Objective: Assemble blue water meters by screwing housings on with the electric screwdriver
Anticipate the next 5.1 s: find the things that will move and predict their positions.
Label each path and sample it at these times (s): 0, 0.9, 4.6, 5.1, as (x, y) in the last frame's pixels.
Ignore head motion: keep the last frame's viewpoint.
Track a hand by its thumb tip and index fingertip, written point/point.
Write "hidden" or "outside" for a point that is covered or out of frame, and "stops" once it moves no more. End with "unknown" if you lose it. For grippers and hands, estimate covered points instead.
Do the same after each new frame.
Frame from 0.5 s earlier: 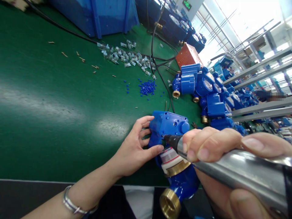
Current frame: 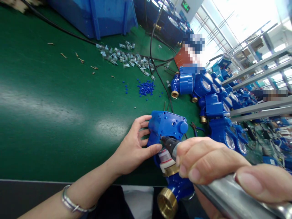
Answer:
silver and black electric screwdriver: (221, 192) (228, 181) hidden hidden

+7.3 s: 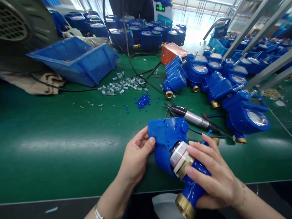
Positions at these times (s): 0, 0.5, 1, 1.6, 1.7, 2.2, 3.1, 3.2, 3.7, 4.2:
blue plastic meter housing: (166, 140) (178, 149) (177, 149) (174, 149) (174, 148) (173, 147) (175, 149) (175, 149) (179, 148) (169, 143)
blue water meter body with white dial and brass fittings: (193, 172) (192, 178) (191, 184) (185, 180) (185, 178) (184, 174) (187, 179) (188, 181) (198, 179) (191, 175)
left hand: (157, 138)/(154, 126) (169, 147)/(169, 134) (178, 126)/(184, 116) (173, 129)/(182, 122) (173, 143)/(183, 121) (170, 151)/(184, 123) (170, 150)/(183, 119) (170, 148)/(179, 118) (185, 173)/(166, 134) (172, 160)/(152, 134)
right hand: (194, 203)/(184, 175) outside/(186, 190) (177, 156)/(195, 124) (180, 151)/(190, 125) (180, 150)/(189, 126) (180, 151)/(188, 126) (179, 150)/(188, 125) (179, 150)/(188, 124) (210, 164)/(221, 141) (206, 155)/(217, 140)

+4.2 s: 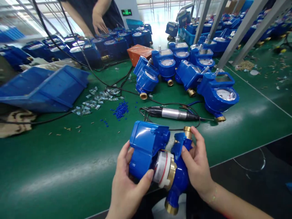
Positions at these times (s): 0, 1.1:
blue plastic meter housing: (146, 148) (139, 144)
blue water meter body with white dial and brass fittings: (175, 172) (157, 183)
left hand: (149, 164)/(128, 143) (120, 161)/(119, 146)
right hand: (184, 148)/(193, 129) (175, 148)/(173, 134)

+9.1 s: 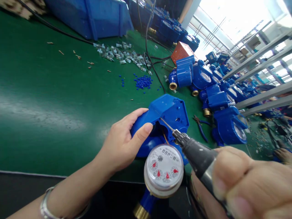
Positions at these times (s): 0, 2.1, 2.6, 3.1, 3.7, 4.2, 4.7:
silver and black electric screwdriver: hidden hidden (244, 110) (285, 176) (280, 179) (243, 172) (226, 176)
blue plastic meter housing: (159, 123) (155, 116) (151, 115) (150, 114) (155, 115) stops
left hand: (152, 124)/(148, 112) (144, 123)/(139, 108) (136, 110)/(136, 104) (135, 109)/(136, 103) (142, 109)/(138, 105) (138, 115)/(136, 108) (139, 116)/(137, 110)

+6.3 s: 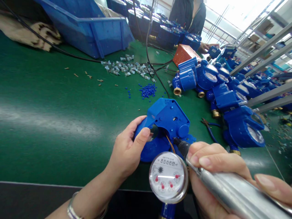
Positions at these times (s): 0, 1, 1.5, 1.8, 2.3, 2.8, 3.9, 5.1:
silver and black electric screwdriver: (228, 189) (218, 186) (217, 188) (217, 189) (224, 194) (273, 110) (210, 121) (210, 121)
blue plastic meter housing: (162, 126) (162, 126) (162, 127) (162, 127) (162, 127) (161, 125) (160, 125) (203, 146)
blue water meter body with white dial and brass fittings: (169, 178) (169, 178) (169, 178) (169, 178) (169, 178) (169, 178) (170, 177) (196, 186)
left hand: (148, 130)/(146, 119) (147, 130)/(146, 120) (148, 130)/(147, 120) (147, 130)/(146, 121) (146, 131)/(145, 121) (146, 126)/(144, 118) (147, 130)/(140, 117) (201, 169)/(173, 113)
right hand: (231, 195)/(273, 193) (208, 180)/(204, 173) (197, 180)/(201, 173) (190, 173)/(204, 175) (195, 172)/(208, 179) (241, 107)/(233, 105) (185, 145)/(190, 126) (233, 177)/(229, 138)

